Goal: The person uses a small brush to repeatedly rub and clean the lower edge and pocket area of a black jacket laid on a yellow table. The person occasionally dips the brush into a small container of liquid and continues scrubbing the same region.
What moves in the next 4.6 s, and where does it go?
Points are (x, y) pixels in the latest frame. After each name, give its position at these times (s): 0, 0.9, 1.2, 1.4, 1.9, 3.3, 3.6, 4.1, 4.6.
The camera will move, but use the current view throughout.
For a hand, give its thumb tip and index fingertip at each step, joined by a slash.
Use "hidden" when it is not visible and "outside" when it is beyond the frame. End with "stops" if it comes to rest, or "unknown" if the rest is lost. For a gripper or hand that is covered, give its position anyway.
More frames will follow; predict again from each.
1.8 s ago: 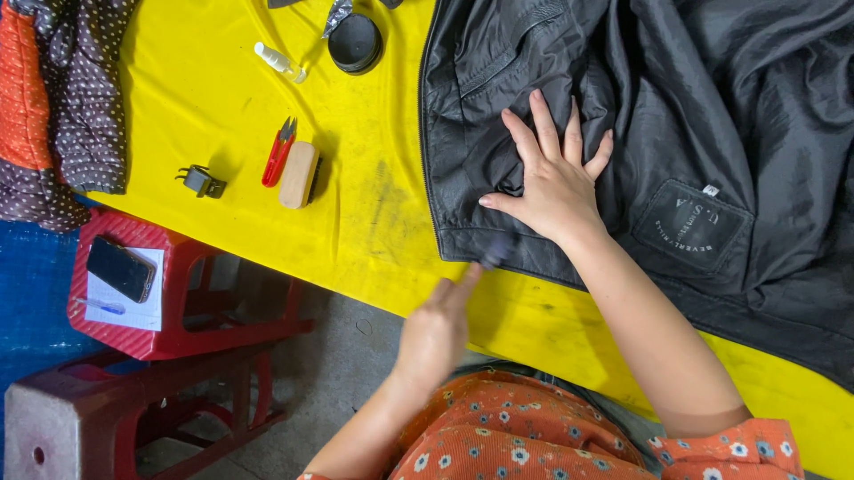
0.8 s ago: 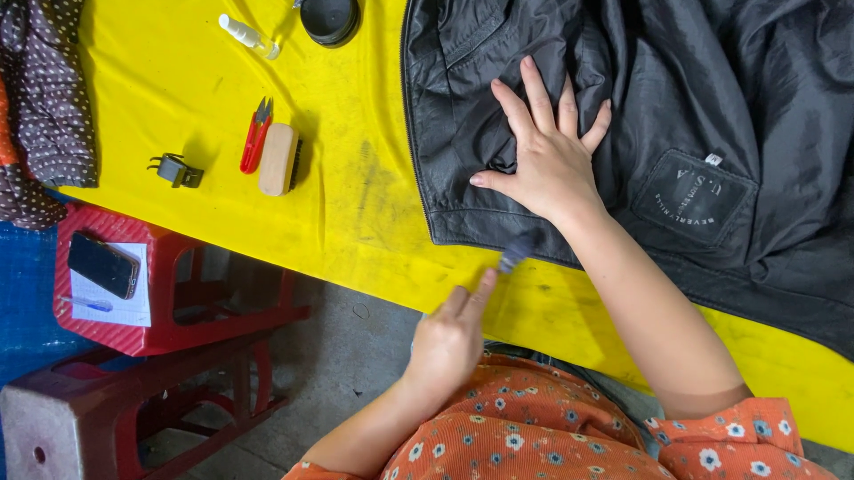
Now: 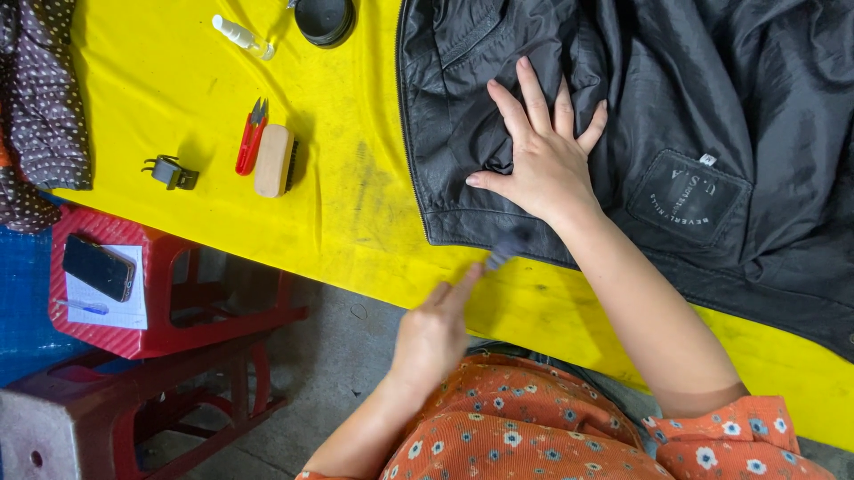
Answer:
small thin-handled brush with dark swab tip: (467, 284) (506, 271) (590, 280) (593, 269) (598, 291) (509, 272) (487, 263) (484, 261) (458, 261)
left hand: (441, 310)/(472, 264) (494, 291)/(519, 253) (572, 296)/(604, 269) (575, 283)/(610, 259) (573, 300)/(614, 280) (480, 290)/(513, 253) (470, 283)/(496, 243) (465, 284)/(494, 244) (444, 275)/(467, 244)
right hand: (470, 182)/(492, 85) (666, 173)/(660, 146) (660, 178)/(658, 147) (661, 179)/(658, 150) (661, 175)/(655, 151) stops

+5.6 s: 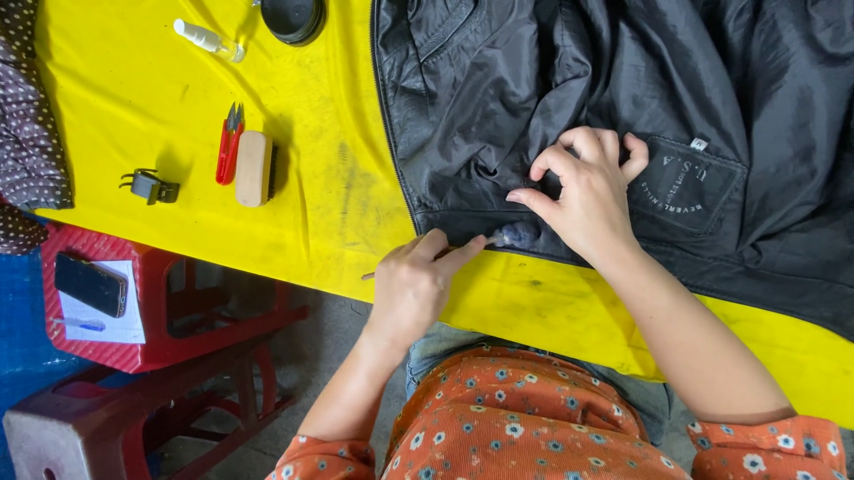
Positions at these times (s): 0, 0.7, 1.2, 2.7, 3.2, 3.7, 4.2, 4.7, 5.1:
small thin-handled brush with dark swab tip: (456, 253) (420, 240) (462, 249) (446, 229) (367, 246) (367, 214) (408, 214) (400, 216) (356, 214)
left hand: (444, 253)/(471, 241) (411, 242)/(438, 232) (449, 249)/(474, 242) (428, 231)/(461, 222) (355, 246)/(384, 238) (377, 224)/(388, 214) (429, 230)/(415, 214) (424, 237)/(404, 214) (366, 234)/(365, 203)
right hand: (521, 192)/(540, 179) (521, 192)/(540, 179) (522, 191)/(542, 177) (527, 187)/(550, 182) (529, 180)/(554, 182) (527, 181)/(554, 184) (518, 190)/(549, 187) (524, 184)/(552, 186) (627, 146)/(639, 139)

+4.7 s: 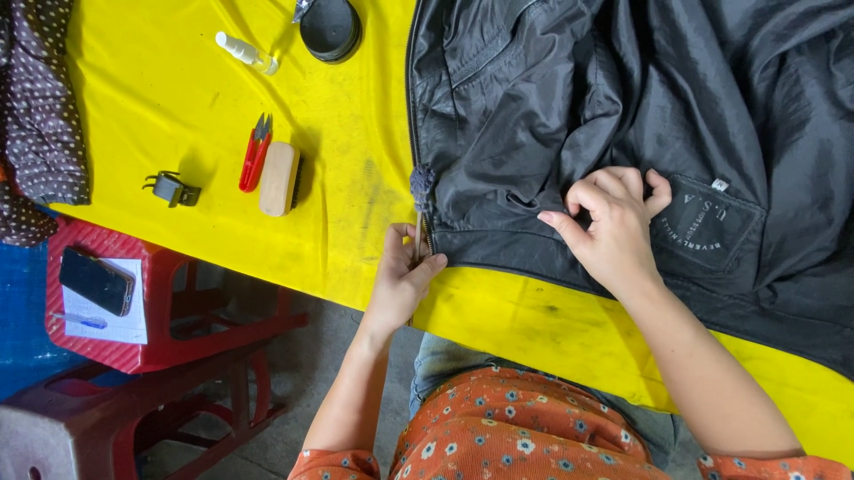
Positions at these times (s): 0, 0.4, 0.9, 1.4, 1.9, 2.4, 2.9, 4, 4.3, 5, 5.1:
small thin-handled brush with dark swab tip: (419, 233) (379, 231) (280, 60) (314, 64) (502, 306) (566, 336) (552, 327) (561, 327) (538, 323) (526, 323) (503, 325)
left hand: (442, 256)/(423, 232) (387, 252)/(389, 220) (306, 87)/(307, 66) (321, 41)/(340, 38) (489, 335)/(515, 308) (586, 360)/(590, 331) (569, 333)/(578, 318) (573, 318)/(584, 308) (551, 309)/(561, 302) (537, 323)/(544, 311) (516, 317)/(524, 308)
right hand: (545, 210)/(574, 214) (656, 181)/(668, 176) (716, 174)/(722, 175) (725, 180)/(732, 181) (692, 199)/(703, 199) (622, 238)/(673, 206) (642, 231)/(669, 213) (644, 235)/(670, 219) stops

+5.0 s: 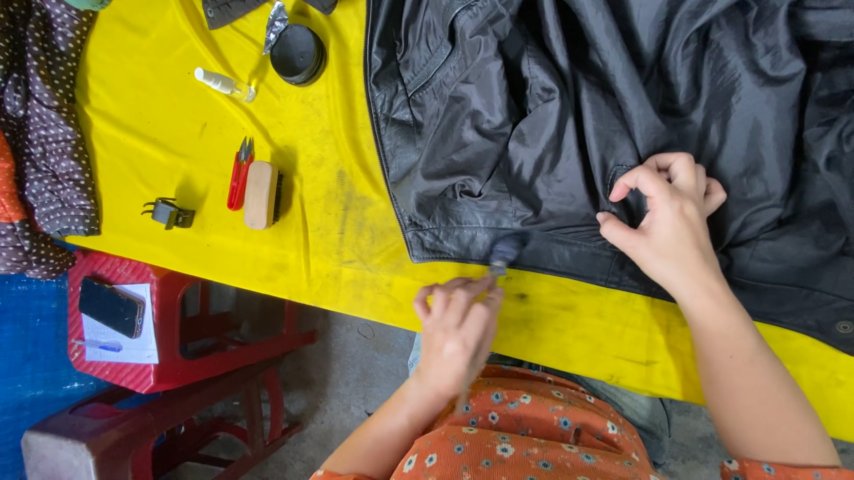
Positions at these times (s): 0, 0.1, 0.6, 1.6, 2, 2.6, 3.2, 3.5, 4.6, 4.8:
small thin-handled brush with dark swab tip: (486, 307) (465, 310) (526, 322) (458, 312) (458, 314) (488, 312) (517, 315) (490, 304) (538, 320) (487, 309)
left hand: (497, 306)/(500, 294) (477, 302)/(482, 292) (534, 317)/(549, 301) (472, 301)/(485, 290) (474, 316)/(484, 292) (495, 308)/(506, 294) (521, 314)/(535, 299) (503, 301)/(517, 288) (542, 315)/(560, 311) (494, 303)/(511, 292)
right hand: (602, 220)/(617, 202) (601, 218)/(616, 199) (603, 220)/(615, 200) (643, 186)/(650, 174) (609, 218)/(635, 159) (572, 232)/(608, 151) (593, 231)/(605, 152) stops

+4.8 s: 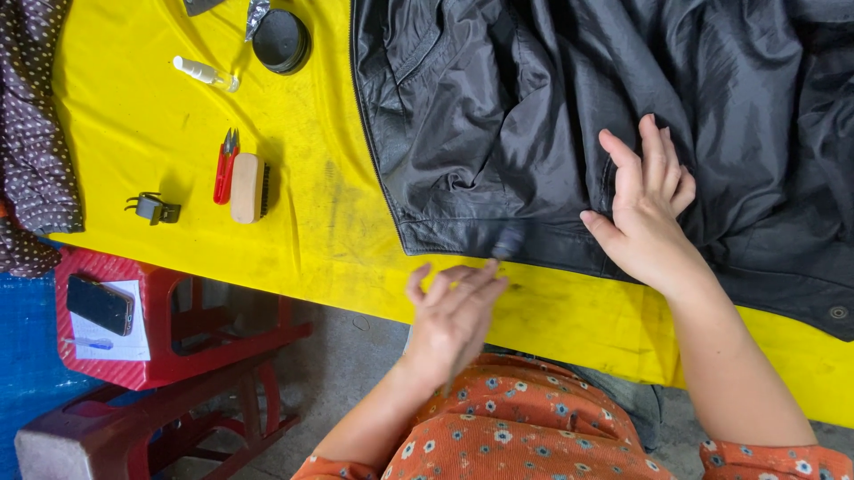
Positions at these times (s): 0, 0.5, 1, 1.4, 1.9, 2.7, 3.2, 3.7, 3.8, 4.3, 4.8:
small thin-handled brush with dark swab tip: (480, 300) (529, 314) (450, 292) (499, 311) (411, 300) (409, 301) (402, 293) (416, 300) (405, 301) (416, 305) (373, 301)
left hand: (488, 293)/(505, 282) (535, 311)/(551, 306) (458, 286)/(477, 278) (509, 313)/(526, 302) (424, 296)/(440, 286) (426, 295)/(441, 286) (418, 285)/(432, 273) (434, 296)/(448, 283) (422, 293)/(434, 280) (428, 305)/(439, 289) (383, 288)/(401, 278)
right hand: (590, 216)/(605, 139) (590, 217)/(604, 137) (593, 220)/(600, 141) (594, 220)/(601, 142) (596, 223)/(599, 143) (568, 241)/(593, 142) (570, 242)/(594, 145) (572, 240)/(594, 145) (571, 242)/(594, 145) (530, 216)/(535, 208) (521, 213)/(535, 205)

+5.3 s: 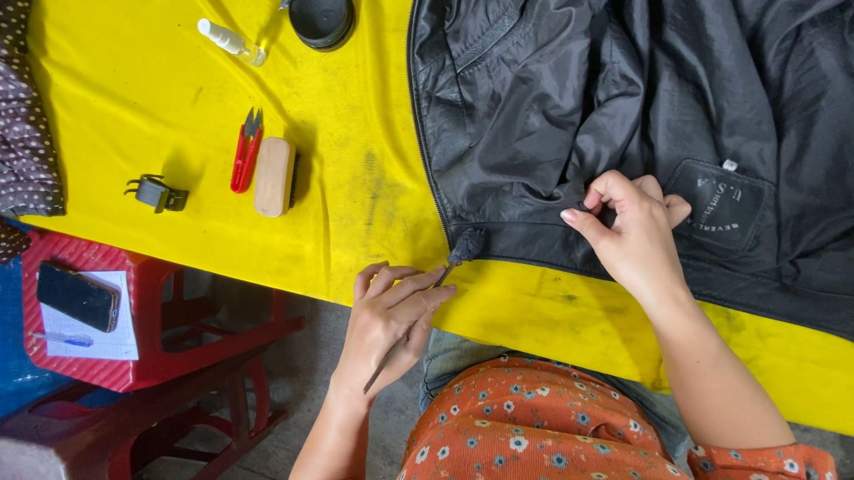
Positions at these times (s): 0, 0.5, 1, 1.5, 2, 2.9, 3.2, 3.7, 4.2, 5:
small thin-handled brush with dark swab tip: (423, 307) (470, 301) (439, 310) (452, 310) (469, 300) (434, 310) (450, 301) (434, 300) (461, 310) (486, 305)
left hand: (436, 300)/(458, 291) (476, 310)/(496, 299) (456, 302)/(470, 292) (465, 301)/(480, 290) (476, 290)/(494, 281) (449, 294)/(467, 285) (464, 292)/(480, 282) (443, 287)/(460, 279) (476, 290)/(491, 288) (501, 291)/(519, 287)

